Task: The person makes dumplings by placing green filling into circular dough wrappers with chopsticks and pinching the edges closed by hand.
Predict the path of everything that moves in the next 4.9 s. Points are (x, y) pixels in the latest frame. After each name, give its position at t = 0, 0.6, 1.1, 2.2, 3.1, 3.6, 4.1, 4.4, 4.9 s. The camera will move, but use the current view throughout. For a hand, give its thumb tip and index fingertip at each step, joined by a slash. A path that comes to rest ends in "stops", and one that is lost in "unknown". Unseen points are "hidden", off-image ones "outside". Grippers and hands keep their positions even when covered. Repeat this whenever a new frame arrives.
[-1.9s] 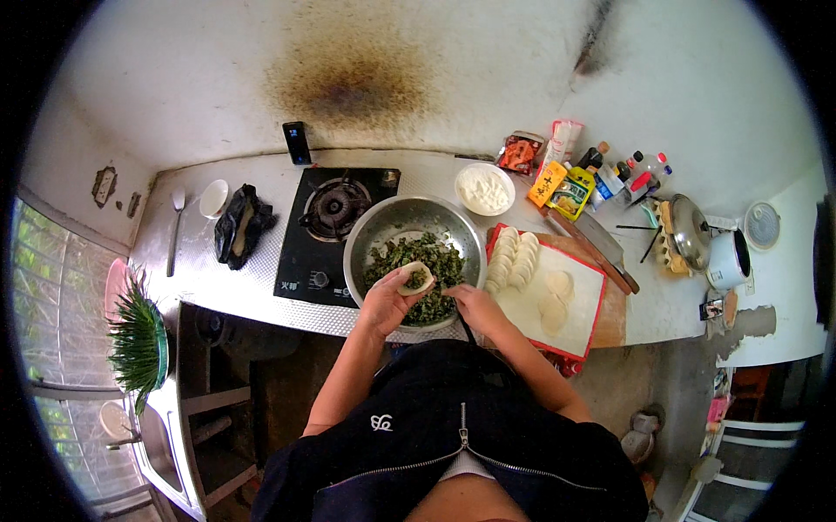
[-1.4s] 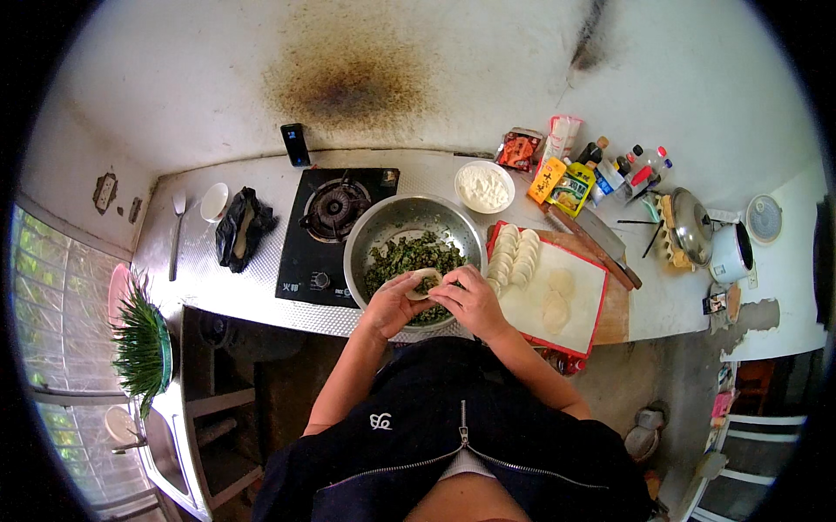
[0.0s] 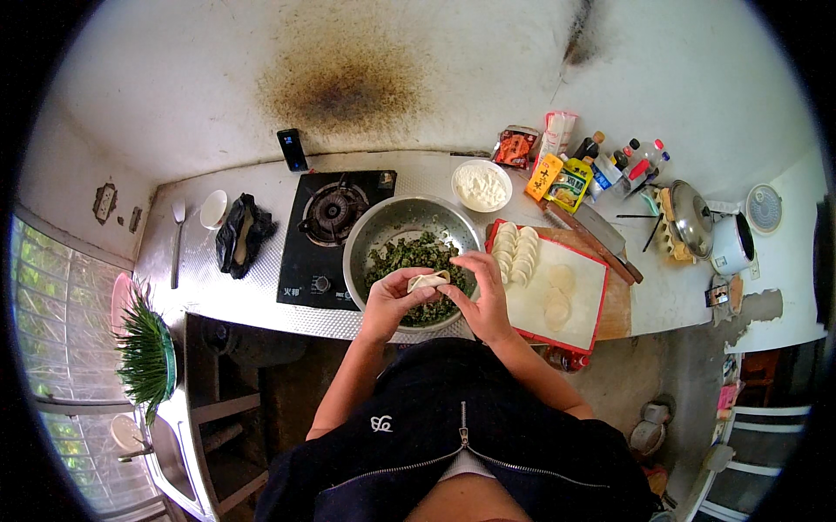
dumpling wrapper with green filling: (427, 281) (423, 277) (426, 283) (418, 291) (482, 288) (526, 294) (513, 287) (522, 290) (528, 292)
stack of round dough wrappers: (556, 308) (556, 308) (556, 308) hidden hidden hidden (554, 304) (551, 303) (588, 280)
left hand: (431, 289)/(431, 272) (420, 286)/(422, 268) (425, 290)/(427, 273) (420, 297)/(419, 285) (489, 294)/(487, 283) (531, 287)/(531, 288) (520, 291)/(516, 282) (527, 293)/(524, 285) (532, 297)/(529, 288)
right hand: (448, 285)/(456, 263) (444, 287)/(448, 269) (448, 285)/(449, 277) (493, 206)/(491, 203) (540, 278)/(538, 278) (538, 301)/(538, 297) (552, 306)/(566, 292) (543, 312)/(555, 301) (581, 286)/(591, 276)

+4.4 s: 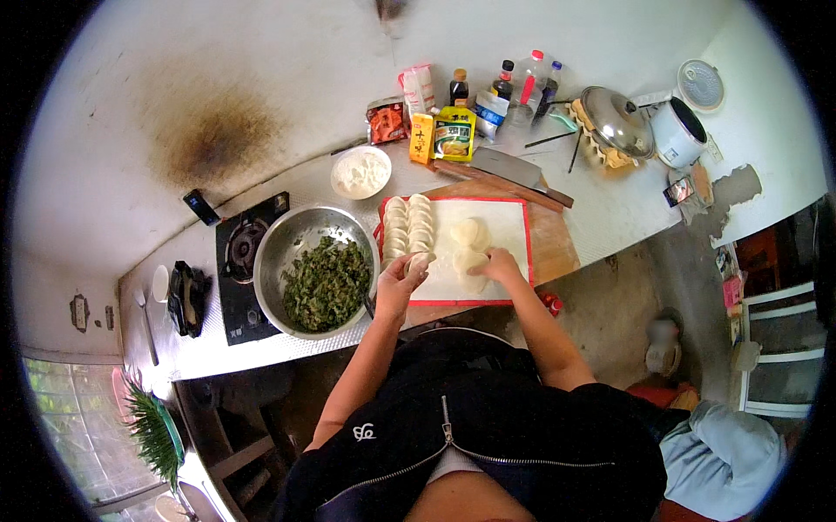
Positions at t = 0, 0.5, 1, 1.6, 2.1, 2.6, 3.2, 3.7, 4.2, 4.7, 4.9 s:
dumpling wrapper with green filling: (418, 262) (424, 262) (415, 266) (424, 263) (423, 263) (424, 259) (417, 270) (416, 280) stops
stack of round dough wrappers: (470, 262) (504, 225) stops
left hand: (422, 263)/(421, 256) (427, 266)/(426, 257) (420, 268)/(419, 258) (426, 267)/(424, 258) (427, 269)/(425, 257) (424, 267)/(423, 254) (414, 279)/(415, 261) (417, 286)/(415, 270) (419, 288)/(413, 269) (423, 291)/(411, 266) (426, 290)/(411, 261)
right hand: (471, 274)/(483, 258) (503, 233)/(513, 219) (463, 247)/(470, 228) (450, 279)/(449, 253) (473, 302)/(478, 269) (465, 287)/(458, 262) (438, 266)/(434, 253) (433, 274)/(431, 265) stops

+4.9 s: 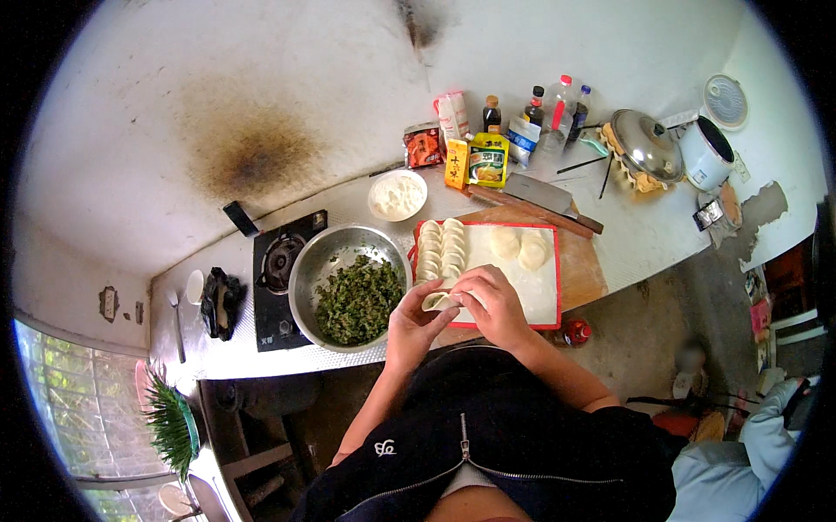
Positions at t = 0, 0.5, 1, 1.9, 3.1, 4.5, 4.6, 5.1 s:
left hand: (454, 311)/(442, 283) (452, 307)/(441, 281) (447, 306)/(444, 287) (455, 311)/(452, 295) (443, 305)/(448, 293) (430, 302)/(439, 291) stops
right hand: (458, 299)/(457, 291) (453, 299)/(451, 289) (453, 302)/(448, 290) (454, 299)/(454, 292) (468, 274)/(468, 280) (453, 297)/(458, 307) stops

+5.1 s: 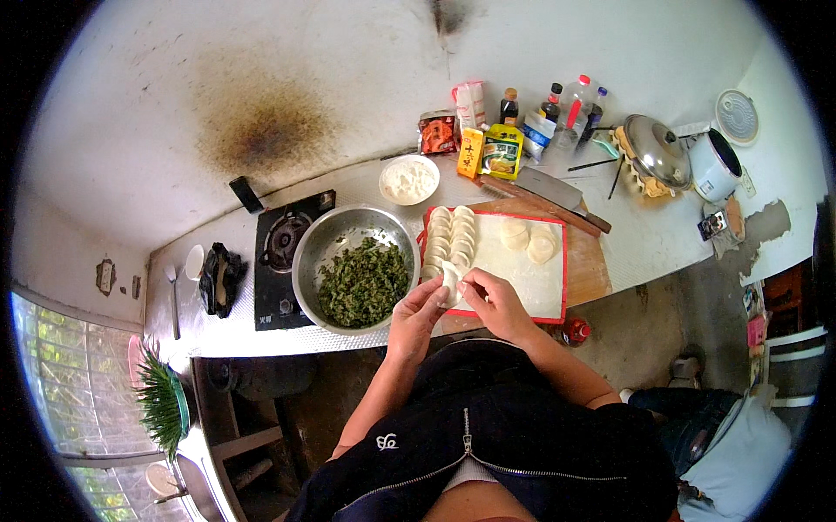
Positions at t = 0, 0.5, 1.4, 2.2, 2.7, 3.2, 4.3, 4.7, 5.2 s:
dumpling wrapper with green filling: (451, 283) (446, 282) (440, 273) (447, 291) (453, 286) (459, 282) (458, 268) stops
stack of round dough wrappers: (515, 235) (515, 235) (515, 235) (515, 235) (515, 235) (515, 235) (511, 235) (501, 261) (503, 262)
round dough wrapper: hidden hidden hidden hidden hidden hidden hidden (502, 256) (418, 292)
left hand: (439, 291)/(443, 277) (439, 289)/(440, 274) (437, 281)/(436, 267) (451, 292)/(445, 282) (419, 274)/(446, 274) (393, 273)/(416, 270) (392, 280)/(409, 275) (397, 279)/(413, 274) (385, 283)/(414, 279)
right hand: (462, 285)/(466, 292) (461, 284)/(467, 292) (462, 279)/(464, 286) (456, 295)/(458, 274) (443, 309)/(433, 288) (463, 291)/(457, 278) (512, 230)/(520, 217) (506, 254)/(512, 242) (440, 269)/(432, 258)

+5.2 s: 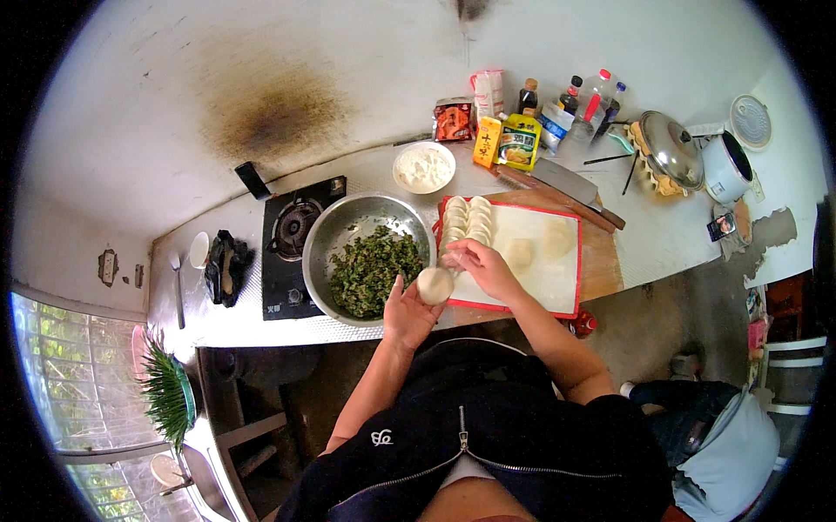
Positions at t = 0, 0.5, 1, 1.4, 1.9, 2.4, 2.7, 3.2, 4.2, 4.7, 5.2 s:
pair of black chopsticks: hidden (407, 290) (436, 250) (437, 259) (441, 266) (440, 272) (442, 262) (437, 267) (433, 259) (400, 270) (380, 306)
round dough wrapper: (435, 284) (352, 285) (337, 281) (335, 279) (340, 281) (344, 278) (345, 282) (345, 283) (352, 279) (358, 276) (352, 271)
left hand: (401, 276)/(430, 271) (343, 280)/(351, 269) (327, 275)/(337, 264) (326, 273)/(335, 264) (332, 274)/(341, 265) (338, 274)/(344, 264) (338, 278)/(344, 268) (338, 277)/(344, 268) (344, 274)/(352, 266) (343, 269)/(354, 261) (335, 267)/(346, 259)
right hand: (457, 261)/(450, 250) (416, 294)/(405, 284) (438, 248)/(440, 245) (441, 259)/(441, 252) (441, 265)/(438, 260) (441, 270)/(439, 267) (445, 262)/(444, 259) (438, 264)/(437, 263) (440, 256)/(437, 252) (401, 271)/(397, 263) (382, 304)/(372, 293)

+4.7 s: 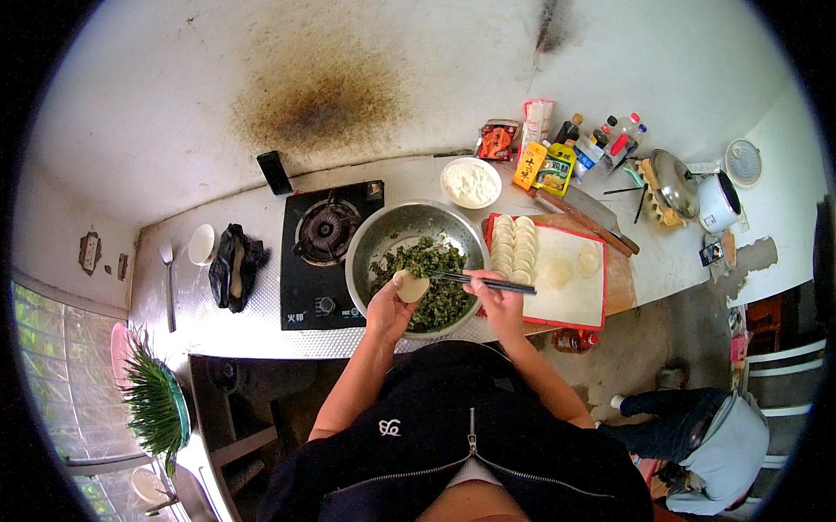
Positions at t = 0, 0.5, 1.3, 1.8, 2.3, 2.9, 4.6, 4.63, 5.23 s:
pair of black chopsticks: (481, 282) (469, 317) (472, 276) (474, 277) (475, 275) (474, 324) hidden hidden hidden
round dough wrapper: (410, 286) (404, 281) (410, 288) (410, 289) (415, 293) (414, 288) (436, 300) (435, 300) (429, 290)
left hand: (396, 278)/(406, 271) (387, 275)/(397, 267) (395, 276)/(409, 271) (395, 278)/(410, 273) (394, 277)/(415, 276) (394, 277)/(412, 273) (447, 301)/(447, 283) (447, 302)/(447, 283) (427, 298)/(428, 281)
right hand: (476, 283)/(470, 275) (461, 315)/(455, 303) (489, 273)/(482, 268) (489, 272)/(482, 268) (486, 271)/(479, 268) (469, 310)/(456, 303) (448, 294)/(452, 287) stops

